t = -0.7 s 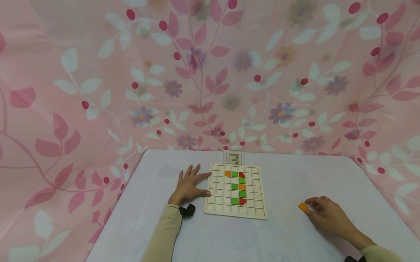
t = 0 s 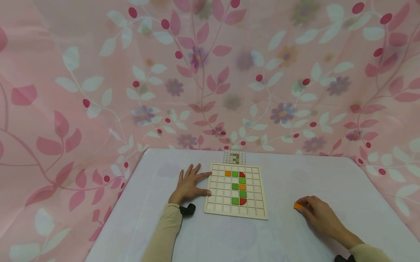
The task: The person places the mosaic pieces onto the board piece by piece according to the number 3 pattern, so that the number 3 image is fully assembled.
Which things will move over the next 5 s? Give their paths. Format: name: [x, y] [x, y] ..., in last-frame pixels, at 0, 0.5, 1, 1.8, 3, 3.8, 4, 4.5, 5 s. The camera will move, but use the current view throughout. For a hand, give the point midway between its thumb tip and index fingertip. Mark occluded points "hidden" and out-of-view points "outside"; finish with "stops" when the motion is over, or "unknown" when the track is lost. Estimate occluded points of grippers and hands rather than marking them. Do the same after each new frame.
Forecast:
orange square mosaic tile: [298, 206] [283, 201] [261, 198] [235, 199] [227, 200] stops
right hand: [298, 208] [283, 203] [261, 200] [233, 201] [225, 202] [225, 199] [226, 197] [227, 199] [234, 199]

